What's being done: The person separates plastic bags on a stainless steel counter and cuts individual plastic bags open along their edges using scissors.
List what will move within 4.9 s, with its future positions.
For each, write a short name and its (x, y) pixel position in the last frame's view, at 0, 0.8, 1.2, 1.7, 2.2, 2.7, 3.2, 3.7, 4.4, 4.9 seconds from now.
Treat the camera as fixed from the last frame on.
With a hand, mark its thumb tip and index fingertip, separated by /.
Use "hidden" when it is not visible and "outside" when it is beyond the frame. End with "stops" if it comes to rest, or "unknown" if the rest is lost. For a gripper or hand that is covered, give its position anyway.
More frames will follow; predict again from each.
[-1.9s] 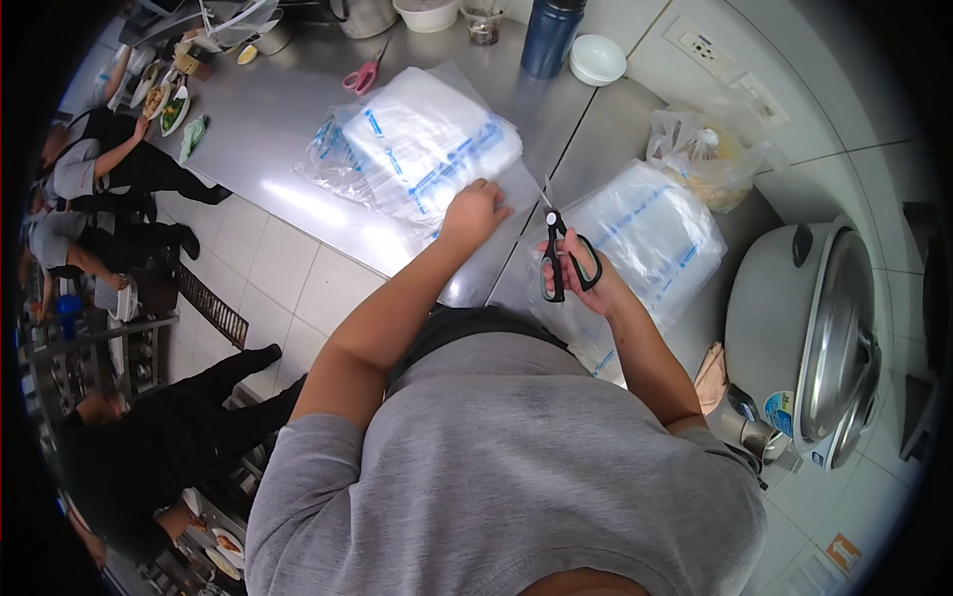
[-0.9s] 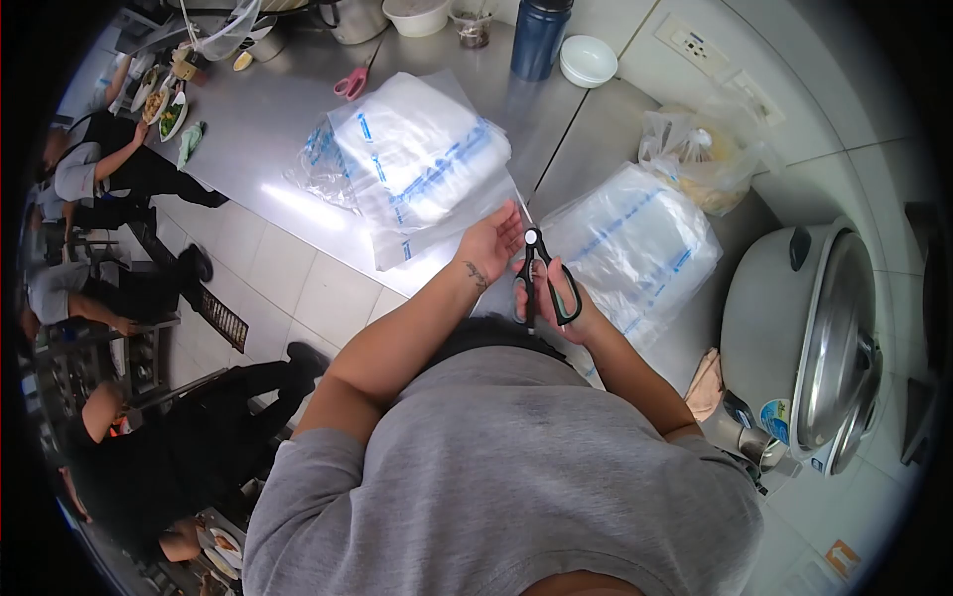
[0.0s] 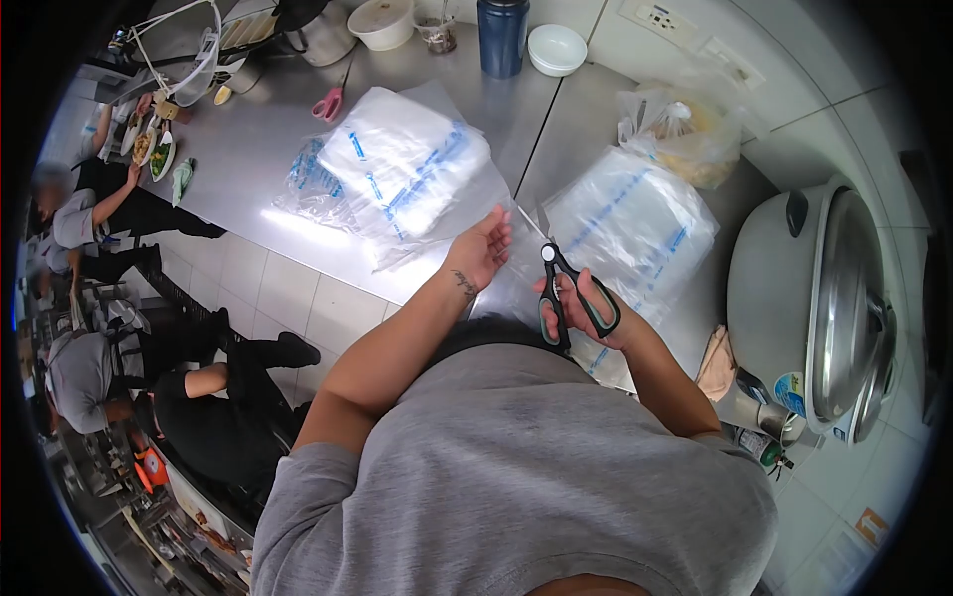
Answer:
black-handled kitchen scissors: (557, 268) (548, 265) (546, 251) (524, 241) (520, 242) (523, 244) (537, 221) (561, 150) (573, 124) (587, 248)
clear plastic bag with blue print: (444, 201) (443, 195) (447, 203) (442, 206) (448, 201) (444, 206) (466, 205) (491, 190) (480, 200) (411, 217)
left hand: (497, 206)/(507, 219) (496, 206)/(512, 221) (506, 213)/(520, 224) (506, 226)/(511, 242) (500, 228)/(502, 247) (493, 241)/(500, 246) (507, 256)/(509, 259) (496, 281)/(495, 280) (456, 291)/(456, 291) (472, 266)/(474, 245)
right hand: (591, 265)/(536, 292) (585, 254)/(531, 289) (582, 241)/(526, 273) (554, 238)/(504, 256) (546, 245)/(497, 257) (564, 233)/(500, 261) (562, 215)/(517, 233) (574, 145)/(537, 152) (578, 116)/(548, 125) (588, 252)/(569, 258)

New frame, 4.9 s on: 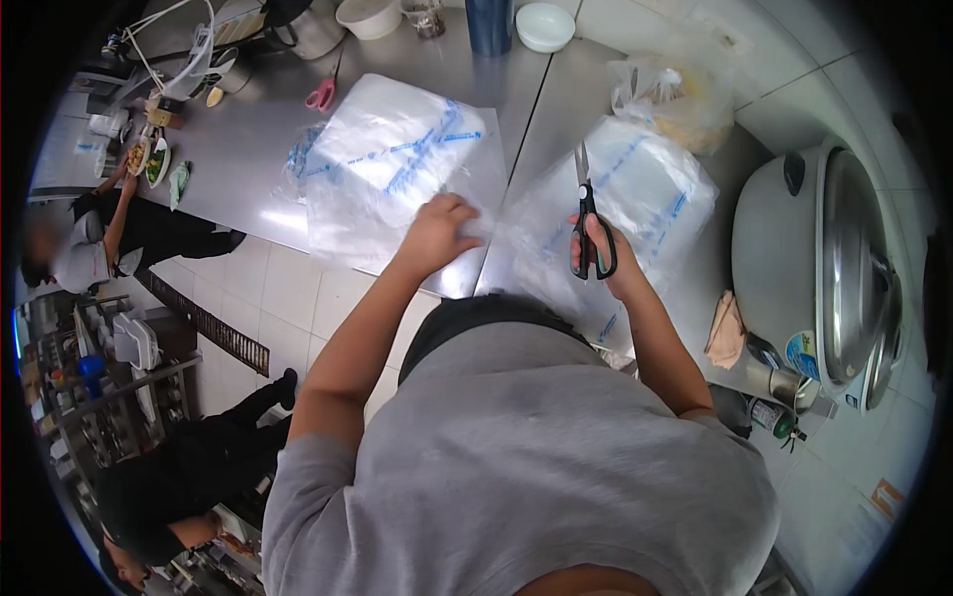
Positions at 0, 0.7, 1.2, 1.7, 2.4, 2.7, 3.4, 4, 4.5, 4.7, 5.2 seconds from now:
black-handled kitchen scissors: (588, 212) (545, 282) (540, 277) (540, 261) (558, 249) (564, 253) (568, 246) (564, 237) (606, 187) (616, 164) (614, 203)
clear plastic bag with blue print: (410, 194) (424, 197) (424, 201) (424, 204) (447, 212) (450, 209) (451, 206) (469, 208) (516, 210) (529, 227) (501, 235)
left hand: (474, 239)/(475, 217) (494, 227)/(484, 221) (496, 222)/(490, 215) (497, 228)/(494, 221) (520, 225)/(536, 237) (526, 194)/(544, 203) (531, 205)/(533, 209) (547, 222)/(549, 223) (582, 266)/(575, 262) (592, 296)/(584, 289) (415, 231)/(400, 229)
right hand: (589, 215)/(571, 224) (558, 288)/(537, 300) (570, 276)/(526, 296) (565, 259)/(526, 278) (554, 262)/(553, 273) (562, 268)/(556, 275) (588, 248)/(556, 265) (585, 244)/(549, 256) (613, 185)/(583, 203) (606, 165)/(590, 173) (588, 227)/(599, 208)

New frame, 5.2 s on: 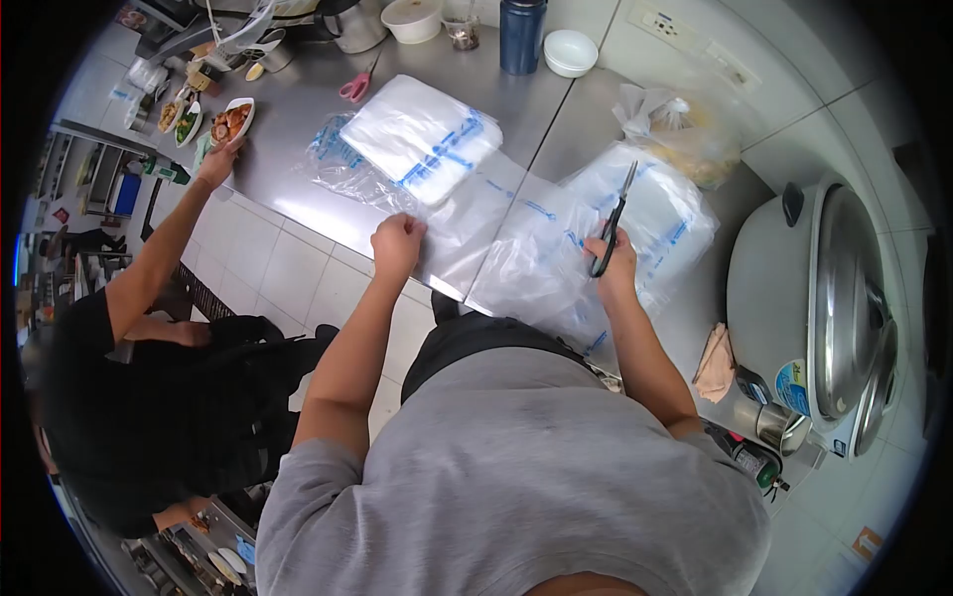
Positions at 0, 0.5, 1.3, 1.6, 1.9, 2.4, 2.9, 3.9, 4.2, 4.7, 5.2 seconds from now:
black-handled kitchen scissors: (615, 221) (556, 196) (520, 278) (522, 271) (524, 276) (529, 284) (532, 279) (532, 272) (538, 271) (566, 262) (644, 243)
clear plastic bag with blue print: (503, 238) (476, 150) (496, 158) (497, 160) (500, 167) (503, 171) (501, 170) (510, 167) (518, 162) (538, 189) (573, 240)
left hand: (422, 224)/(408, 221) (492, 190)/(487, 163) (506, 220)/(499, 213) (510, 231)/(515, 213) (527, 249)/(539, 231) (532, 245)/(532, 241) (538, 243)/(536, 240) (530, 239)/(531, 234) (532, 244)/(532, 241) (522, 280)/(522, 278) (505, 351)/(509, 349)
right hand: (587, 240)/(600, 224) (528, 202)/(553, 193) (530, 289)/(500, 294) (543, 274)/(500, 285) (547, 280)/(500, 287) (553, 294)/(506, 292) (559, 298)/(509, 285) (583, 292)/(505, 275) (579, 290)/(507, 273) (591, 273)/(550, 250) (653, 239)/(619, 229)

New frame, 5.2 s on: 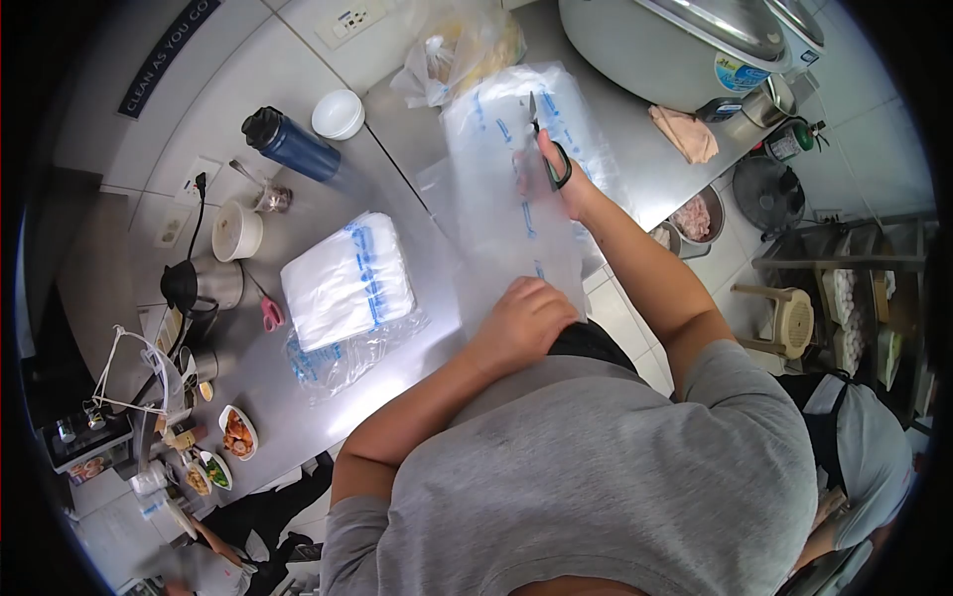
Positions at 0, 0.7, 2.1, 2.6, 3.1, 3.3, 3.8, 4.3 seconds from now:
black-handled kitchen scissors: (542, 145) (560, 65) (618, 119) (509, 202) (466, 266) (447, 240) (419, 248) (348, 220)
clear plastic bag with blue print: (506, 209) (538, 161) (538, 170) stops
clear plastic bag with blue print: hidden hidden (354, 278) (343, 288) (325, 299) (314, 308) (313, 301) (350, 298)
left hand: (571, 324)/(570, 320) (612, 232)/(611, 227) (440, 217)/(406, 211) (348, 290)/(341, 284) (331, 277)/(323, 272) (322, 281)/(312, 273) (315, 264)/(315, 256) (316, 265)/(317, 259)
right hand: (542, 135)/(518, 159) (570, 91)/(575, 68) (619, 140)/(624, 116) (519, 232)/(517, 198) (477, 294)/(484, 261) (459, 260)/(464, 239) (430, 281)/(441, 250) (348, 266)/(357, 216)

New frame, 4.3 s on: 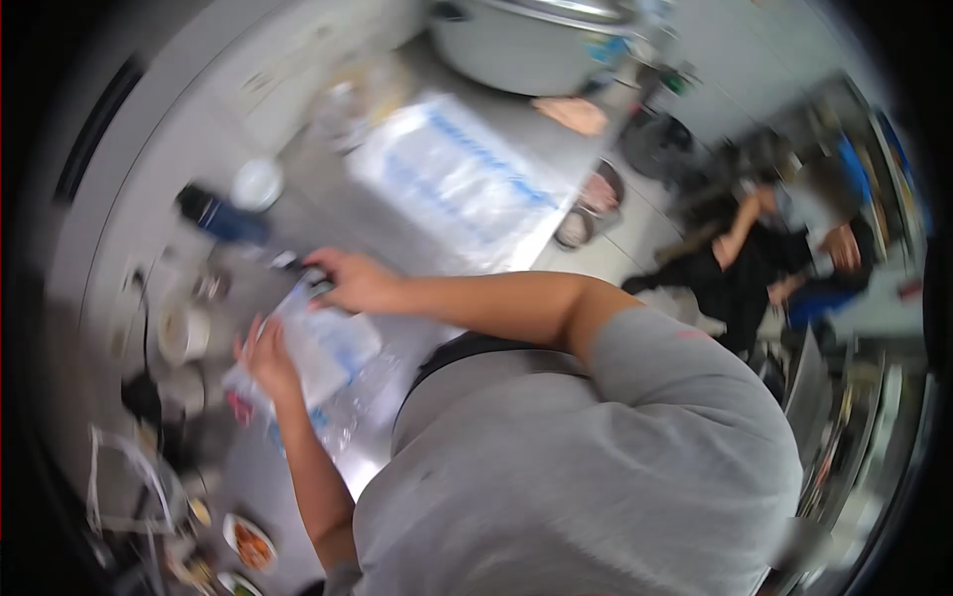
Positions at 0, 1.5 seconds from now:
black-handled kitchen scissors: (301, 268) (471, 97)
clear plastic bag with blue print: (325, 343) (408, 269)
left hand: (276, 330)/(275, 325) (244, 364)/(241, 361)
right hand: (313, 312)/(308, 263) (470, 153)/(458, 102)

